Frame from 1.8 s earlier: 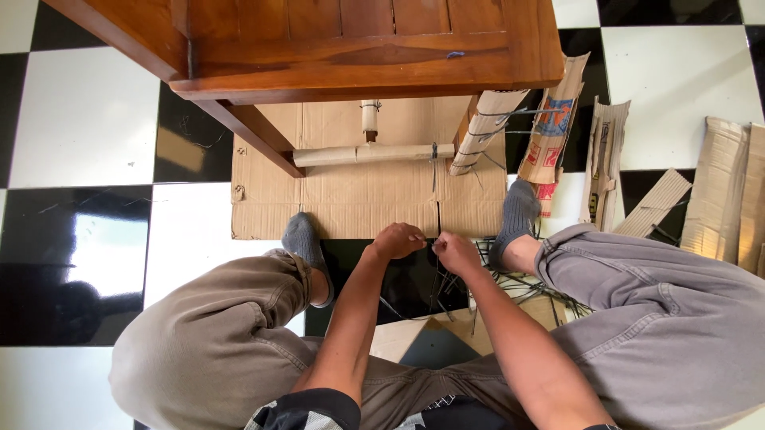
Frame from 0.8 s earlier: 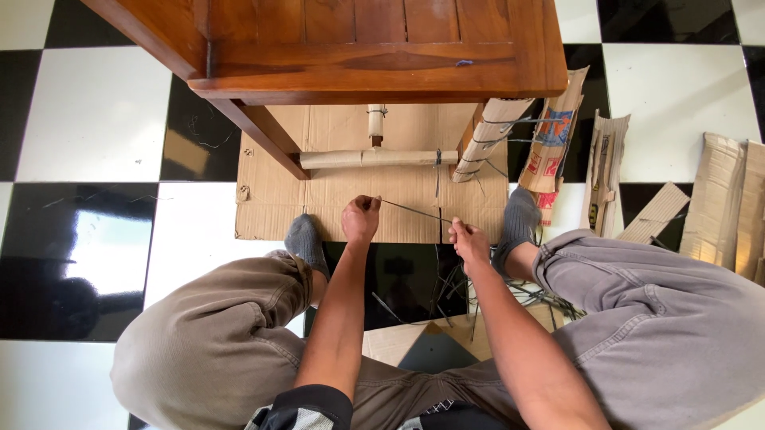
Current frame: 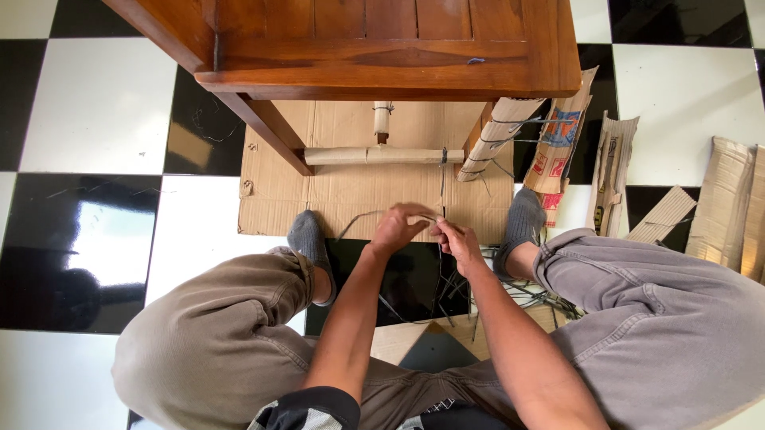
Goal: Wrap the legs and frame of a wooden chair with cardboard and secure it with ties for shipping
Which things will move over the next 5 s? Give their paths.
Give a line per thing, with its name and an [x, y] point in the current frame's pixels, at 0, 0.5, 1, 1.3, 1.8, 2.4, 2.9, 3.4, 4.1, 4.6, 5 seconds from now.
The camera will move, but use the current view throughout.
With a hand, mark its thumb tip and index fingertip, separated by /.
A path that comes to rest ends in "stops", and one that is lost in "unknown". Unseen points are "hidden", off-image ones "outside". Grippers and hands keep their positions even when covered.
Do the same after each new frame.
dark plastic tie string: [400, 211] [428, 227] [424, 232] [426, 218] [418, 214] [416, 215] [411, 209] [402, 200] [393, 177] [396, 158] [400, 157]
left hand: [427, 226]/[433, 216] [432, 230]/[433, 226] [429, 220]/[428, 218] [429, 211]/[428, 209] [414, 204]/[411, 208] [397, 163]/[396, 152] [397, 172]/[399, 163] [398, 151]/[383, 167] [391, 150]/[383, 158] [390, 140]/[388, 147] [397, 153]/[396, 156]
right hand: [438, 217]/[433, 229] [445, 208]/[436, 231] [439, 214]/[436, 219] [423, 220]/[423, 219] [422, 221]/[422, 227] [414, 217]/[416, 225] [406, 175]/[406, 176] [398, 175]/[398, 170] [391, 185]/[385, 186] [406, 152]/[402, 160] [412, 155]/[410, 163]

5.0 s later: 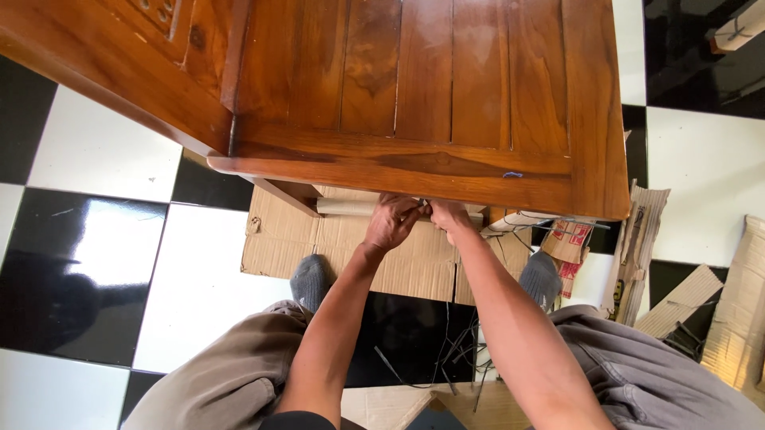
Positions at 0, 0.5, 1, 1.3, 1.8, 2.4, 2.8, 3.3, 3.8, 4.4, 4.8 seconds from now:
dark plastic tie string: [424, 208] [423, 210] [418, 220] [418, 220] [417, 220] [419, 220] [427, 226] [428, 216] [427, 216] stops
left hand: [423, 210]/[421, 213] [421, 204]/[419, 205] [421, 205]/[422, 202] [419, 204]/[422, 202] [420, 204]/[419, 209] [423, 201]/[425, 205] [428, 213]/[429, 212] [428, 215]/[428, 216] [417, 220]/[428, 207] [418, 213]/[425, 196] [421, 199]/[427, 197]
right hand: [435, 202]/[432, 209] [439, 205]/[426, 220] [416, 227]/[426, 220] [416, 226]/[408, 245] [410, 244]/[409, 257] [416, 244]/[414, 246] [426, 231]/[426, 231] [427, 228]/[428, 228] [431, 221]/[432, 221] stops

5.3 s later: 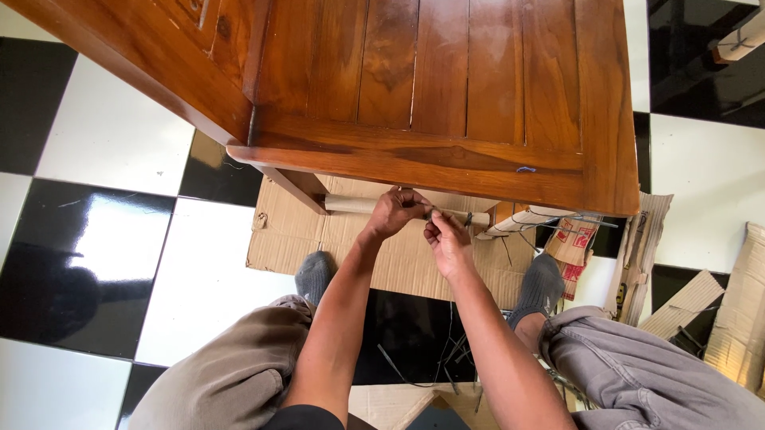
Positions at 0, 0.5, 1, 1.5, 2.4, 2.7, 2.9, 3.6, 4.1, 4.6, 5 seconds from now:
left hand: [429, 210]/[427, 208] [420, 203]/[419, 197] [416, 197]/[414, 197] [418, 199]/[418, 195] [422, 208]/[423, 196] [417, 215]/[426, 207] stops
right hand: [432, 211]/[436, 214] [419, 235]/[421, 235] [418, 239]/[417, 241] [418, 239]/[420, 229] [426, 218]/[425, 218] stops

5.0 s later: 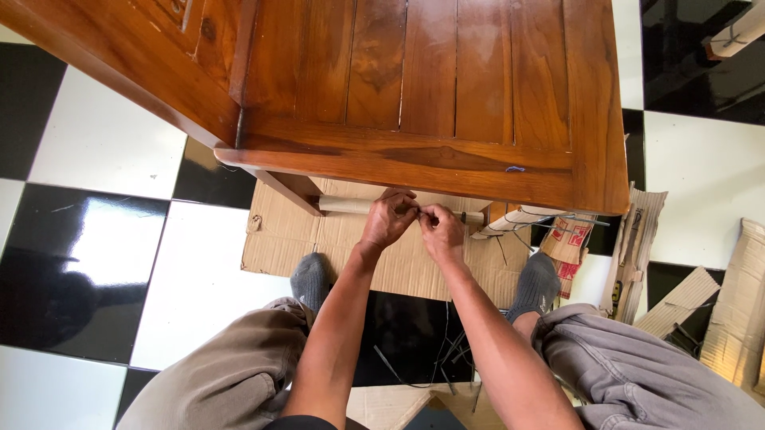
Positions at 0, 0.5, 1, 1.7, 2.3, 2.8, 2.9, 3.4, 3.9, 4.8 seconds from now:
dark plastic tie string: [420, 211] [419, 211] [417, 209] [417, 213] [419, 213] [418, 218] [419, 218] [420, 222] stops
left hand: [416, 212]/[417, 207] [412, 210]/[416, 207] [411, 211]/[410, 207] [413, 215]/[416, 211] [410, 214]/[412, 209] [409, 213]/[411, 208] [410, 213]/[412, 208] [411, 214]/[414, 209] [429, 216]/[420, 203] [414, 277]/[416, 276]
right hand: [425, 217]/[423, 214] [421, 216]/[419, 213] [420, 217]/[417, 211] [422, 218]/[419, 212] [422, 222]/[421, 219] [421, 235]/[421, 236] [421, 236]/[421, 237] [419, 247]/[420, 250] [438, 283]/[438, 283] [445, 315]/[451, 314]

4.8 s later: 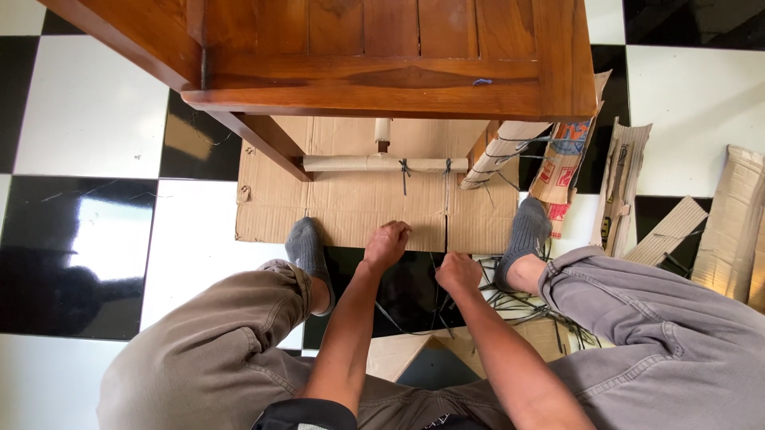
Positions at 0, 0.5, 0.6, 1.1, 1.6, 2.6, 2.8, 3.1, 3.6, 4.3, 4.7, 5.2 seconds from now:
dark plastic tie string: hidden [419, 265] [418, 266] [424, 243] [444, 241] [437, 260] [436, 234] [432, 236] [419, 250] [406, 223] [415, 215] hidden
left hand: [409, 233]/[411, 233] [408, 246]/[408, 245] [409, 247]/[410, 245] [416, 241]/[414, 235] [411, 239]/[409, 237] [422, 237]/[423, 240] [426, 217]/[434, 236] [426, 232]/[425, 222] [419, 236]/[421, 240] [412, 222]/[411, 219] [423, 218]/[421, 220] [287, 143]/[285, 153]
right hand: [441, 267]/[448, 267] [431, 276]/[433, 280] [429, 276]/[428, 278] [428, 252]/[432, 250] [488, 244]/[486, 242] [454, 231]/[452, 236] [442, 227]/[438, 237] [430, 252]/[433, 251] [417, 263]/[421, 253] [422, 242]/[428, 233] [417, 225]/[416, 228] [541, 163]/[535, 161]

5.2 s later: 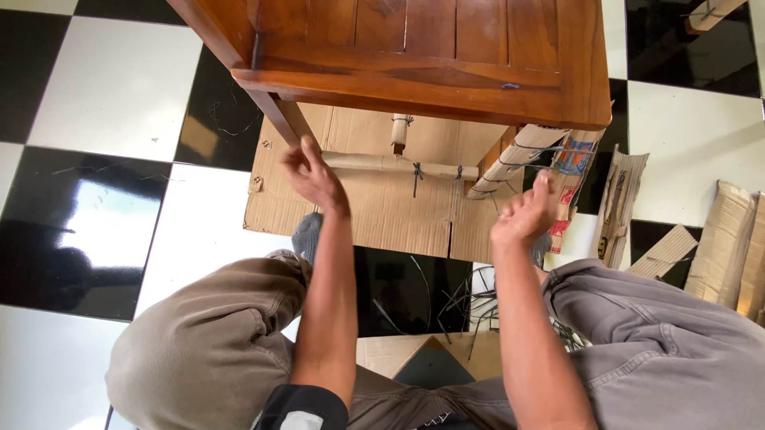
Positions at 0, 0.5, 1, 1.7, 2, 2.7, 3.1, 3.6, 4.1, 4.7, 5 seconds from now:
wooden chair: [409, 54] [406, 45] [426, 24] [386, 49] [384, 42] stops
dark plastic tie string: hidden hidden hidden hidden hidden [424, 206] [419, 215] [415, 219] [420, 216] [421, 179] [418, 174]
large flat cardboard sheet: [387, 186] [387, 186] [407, 182] [406, 188] stops
left hand: [307, 134]/[303, 145] [290, 114]/[277, 102] [324, 119]/[306, 103] [340, 158]/[304, 155] [399, 194]/[388, 186] [411, 178]/[411, 168] [408, 190]/[408, 183] [407, 179]/[410, 173] [379, 192]/[386, 187] [402, 163]/[414, 160] [399, 167]/[417, 165]
right hand: [551, 174]/[545, 172] [519, 132]/[560, 130] [534, 98]/[572, 104] [531, 148]/[555, 143] [470, 195]/[466, 201] [423, 211]/[418, 213] [415, 181]/[411, 184] [414, 184]/[410, 179] [419, 179]/[414, 179] [425, 184]/[422, 184] [417, 169]/[418, 177]

